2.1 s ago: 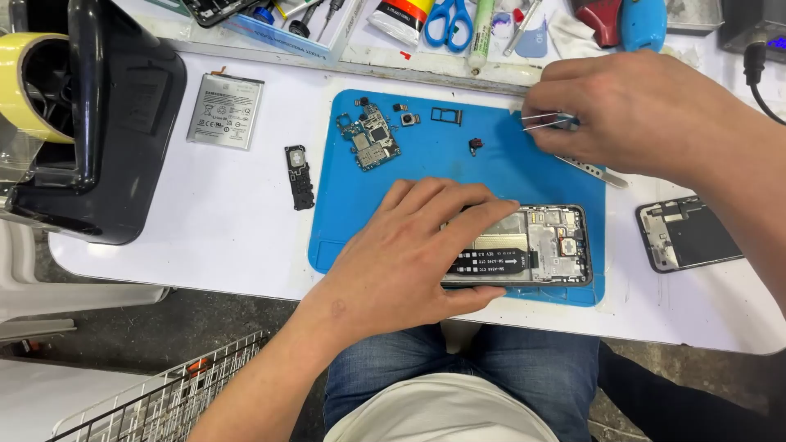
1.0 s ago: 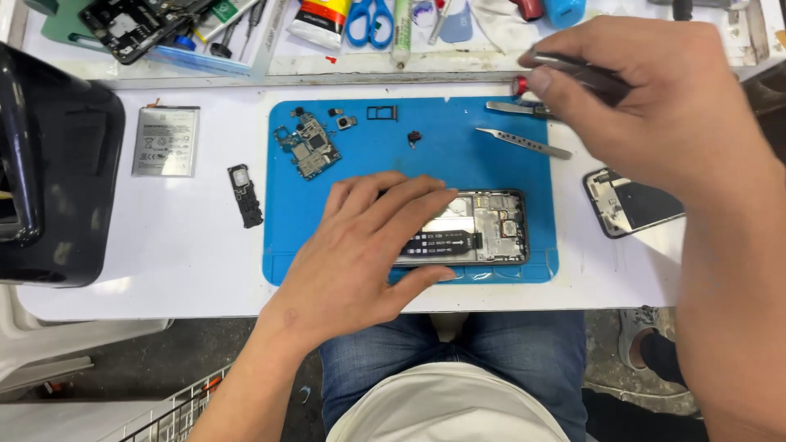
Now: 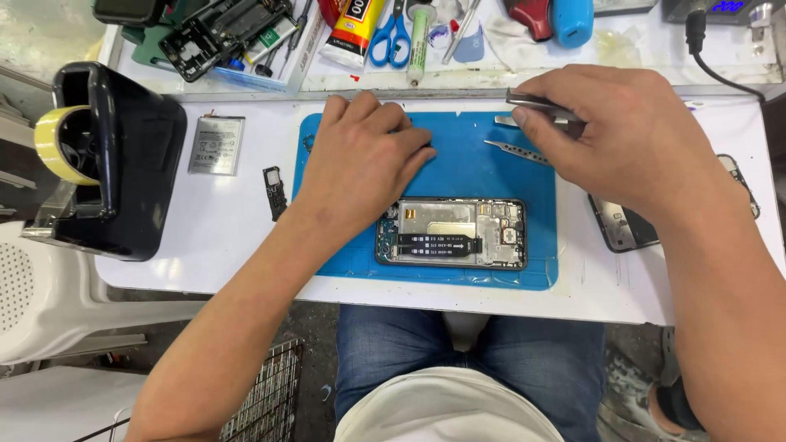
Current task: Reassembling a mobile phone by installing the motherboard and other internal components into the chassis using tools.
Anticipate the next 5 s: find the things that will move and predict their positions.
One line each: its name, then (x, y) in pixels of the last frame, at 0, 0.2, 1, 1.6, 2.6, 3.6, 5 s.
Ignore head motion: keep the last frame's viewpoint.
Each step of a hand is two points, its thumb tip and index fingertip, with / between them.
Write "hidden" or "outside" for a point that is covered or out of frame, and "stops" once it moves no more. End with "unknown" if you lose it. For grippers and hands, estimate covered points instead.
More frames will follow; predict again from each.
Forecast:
dark metal tweezers: (544, 107) (543, 109) (544, 112) (521, 125) (413, 194) (571, 279) (561, 246)
black loudspeaker module: (275, 193) (275, 193) (275, 193) (273, 191) hidden hidden (419, 226)
open phone chassis: (451, 233) (451, 233) (451, 233) (451, 233) (437, 238) (425, 223) (439, 227)
left hand: (434, 150)/(422, 143) (434, 156)/(430, 152) (245, 64)/(250, 54) (289, 219)/(264, 181) (411, 266)/(369, 217) (419, 275)/(427, 186) (421, 226)/(426, 197)
right hand: (524, 118)/(523, 96) (521, 123)/(519, 95) (524, 124)/(521, 96) (505, 140)/(500, 114) (397, 204)/(416, 204) (543, 253)/(533, 256) (526, 220)/(511, 225)

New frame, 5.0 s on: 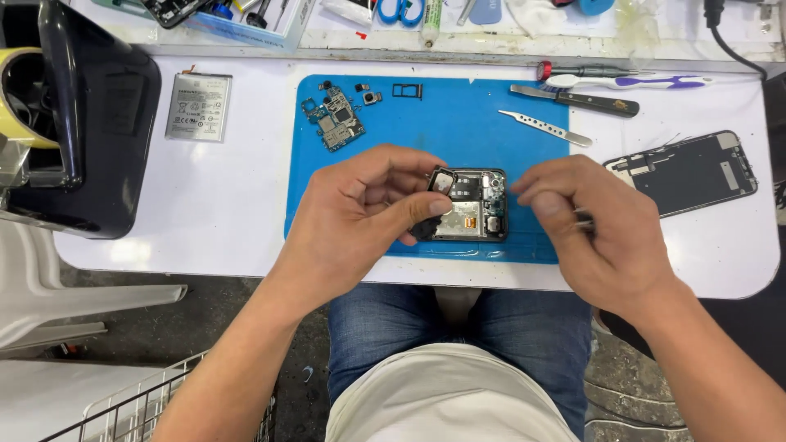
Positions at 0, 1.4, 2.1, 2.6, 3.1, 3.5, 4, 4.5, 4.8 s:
dark metal tweezers: (582, 222) (631, 216) (556, 301) (553, 303) (549, 305) (539, 309) (541, 308) (536, 308) (618, 192)
black loudspeaker module: (435, 203) (503, 201) (499, 205) (501, 210) (500, 211) (500, 211) (503, 213) (505, 205) (496, 209)
left hand: (444, 201)/(445, 171) (500, 237)/(501, 204) (498, 244)/(502, 214) (497, 248)/(501, 194) (504, 245)/(501, 194) (484, 218)/(486, 199) (486, 211)/(492, 199) (497, 273)/(506, 209) (493, 273)/(500, 216)
right hand: (547, 196)/(528, 201) (569, 210)/(559, 190) (556, 274)/(516, 240) (547, 267)/(513, 239) (522, 269)/(510, 235) (519, 279)/(506, 245) (522, 274)/(506, 243) (510, 270)/(506, 243) (571, 191)/(612, 161)

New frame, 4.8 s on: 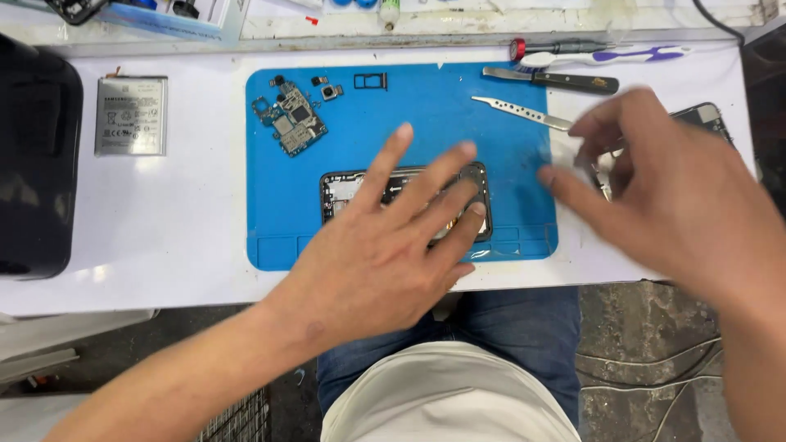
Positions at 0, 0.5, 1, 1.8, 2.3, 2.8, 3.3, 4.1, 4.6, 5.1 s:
dark metal tweezers: (602, 178) (522, 112) stops
red-capped precision screwdriver: (565, 47) (565, 47) (563, 52) (365, 25) (326, 28) (359, 30) (573, 126) (557, 122) stops
left hand: (474, 274)/(477, 212) (492, 323)/(470, 225) (494, 309)/(463, 234) (485, 303)/(456, 232) (486, 304)/(457, 232) (488, 307)/(464, 228) (503, 281)/(472, 227) (490, 270)/(473, 225) stops
right hand: (551, 178)/(591, 141) (566, 35)/(568, 40) (583, 52)/(579, 35) (346, 70)/outside (308, 61)/outside (344, 57)/outside (543, 140)/(636, 50) (531, 135)/(614, 44) (529, 133)/(602, 46) (527, 134)/(605, 50)

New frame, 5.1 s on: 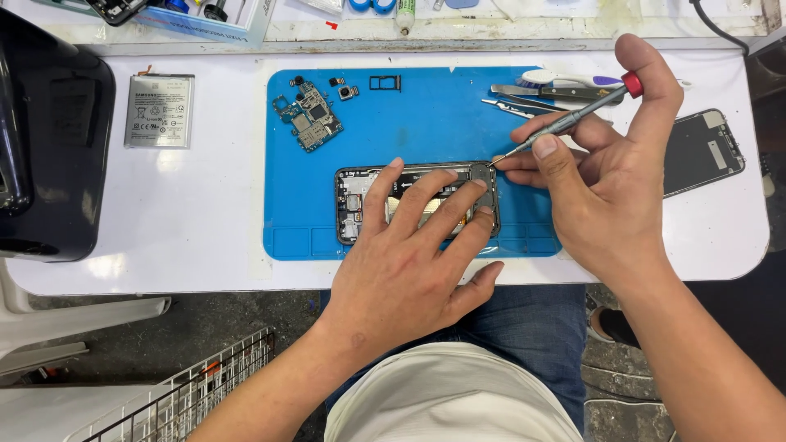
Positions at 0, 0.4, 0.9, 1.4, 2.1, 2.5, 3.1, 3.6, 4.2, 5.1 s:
red-capped precision screwdriver: (565, 123) (524, 142) (524, 133) (521, 140) (520, 140) (527, 140) (557, 177) (561, 178) (582, 182) (592, 193)
left hand: (502, 261)/(484, 219) (502, 262)/(482, 217) (500, 263)/(482, 216) (493, 250)/(484, 216) (492, 245)/(486, 218) (491, 246)/(486, 219) (503, 236)/(485, 219) (492, 229)/(487, 219) (504, 247)/(486, 216) (473, 235)/(488, 228)
right hand: (540, 132)/(615, 53) (511, 158)/(533, 94) (507, 134)/(528, 88) (508, 148)/(524, 93) (540, 121)/(533, 82) (513, 141)/(531, 92) (524, 188)/(595, 99) (527, 188)/(605, 100) (549, 185)/(647, 104) (558, 199)/(659, 131)

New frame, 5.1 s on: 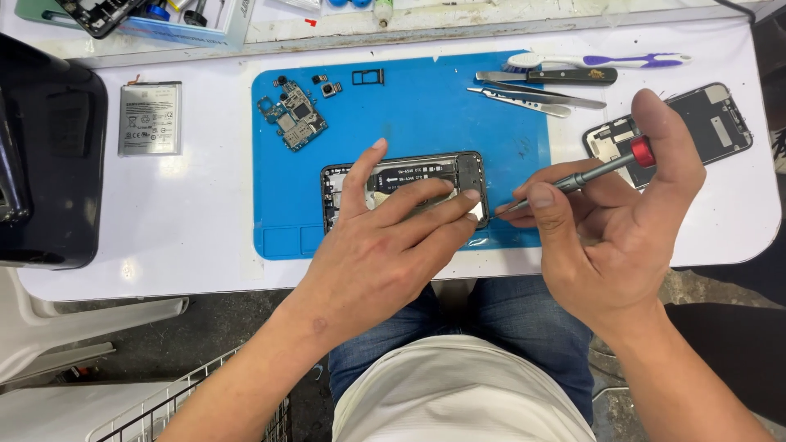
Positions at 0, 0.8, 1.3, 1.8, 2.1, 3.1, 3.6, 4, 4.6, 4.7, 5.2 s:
red-capped precision screwdriver: (572, 182) (543, 214) (519, 217) (523, 214) (514, 215) (507, 217) (572, 215) (417, 59) (302, 41) (312, 34) (352, 32)
left hand: (457, 229)/(471, 222) (469, 230)/(468, 221) (467, 230)/(463, 224) (469, 239)/(465, 229) (460, 232)/(465, 228) (456, 240)/(474, 209) (350, 153)/(362, 125) (319, 134)/(279, 66) (315, 138)/(286, 85) (315, 137)/(280, 90) (328, 129)/(313, 111)
right hand: (540, 189)/(637, 114) (517, 222)/(586, 166) (513, 232)/(533, 175) (494, 236)/(533, 172) (526, 218)/(524, 176) (537, 214)/(511, 175) (535, 219)/(652, 157) (386, 92)/outside (286, 71)/outside (297, 62)/outside (323, 55)/outside

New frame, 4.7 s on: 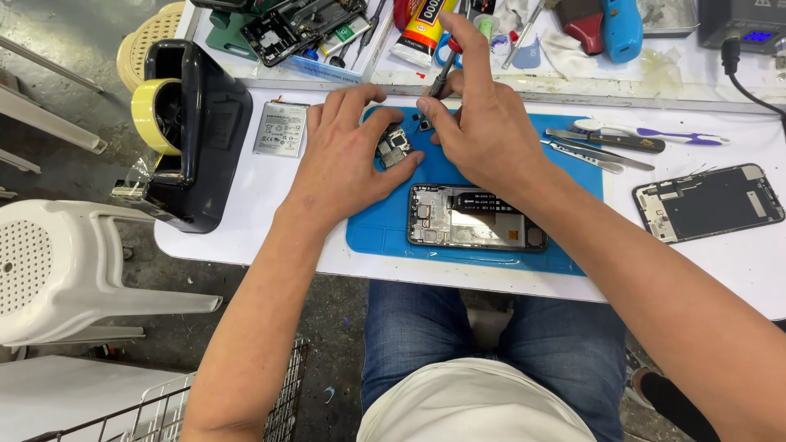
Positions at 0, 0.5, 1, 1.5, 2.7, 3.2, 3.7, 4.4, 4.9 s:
red-capped precision screwdriver: (441, 80) (484, 81) (509, 86) (511, 90) (577, 165) (561, 164) (577, 158) (562, 169) (669, 129)
left hand: (419, 156)/(399, 117) (438, 148)/(431, 133) (448, 145)/(450, 144) (447, 147)/(452, 146) (445, 147)/(452, 143) (486, 161)/(481, 154) (539, 152)/(533, 149) (535, 157)/(531, 152) (571, 166)/(570, 153)
right hand: (422, 98)/(448, 16) (460, 93)/(509, 6) (484, 96)/(544, 13) (483, 101)/(548, 20) (561, 179)/(604, 120) (572, 156)/(560, 123) (566, 163)/(581, 123) (540, 184)/(574, 127) (625, 134)/(772, 91)

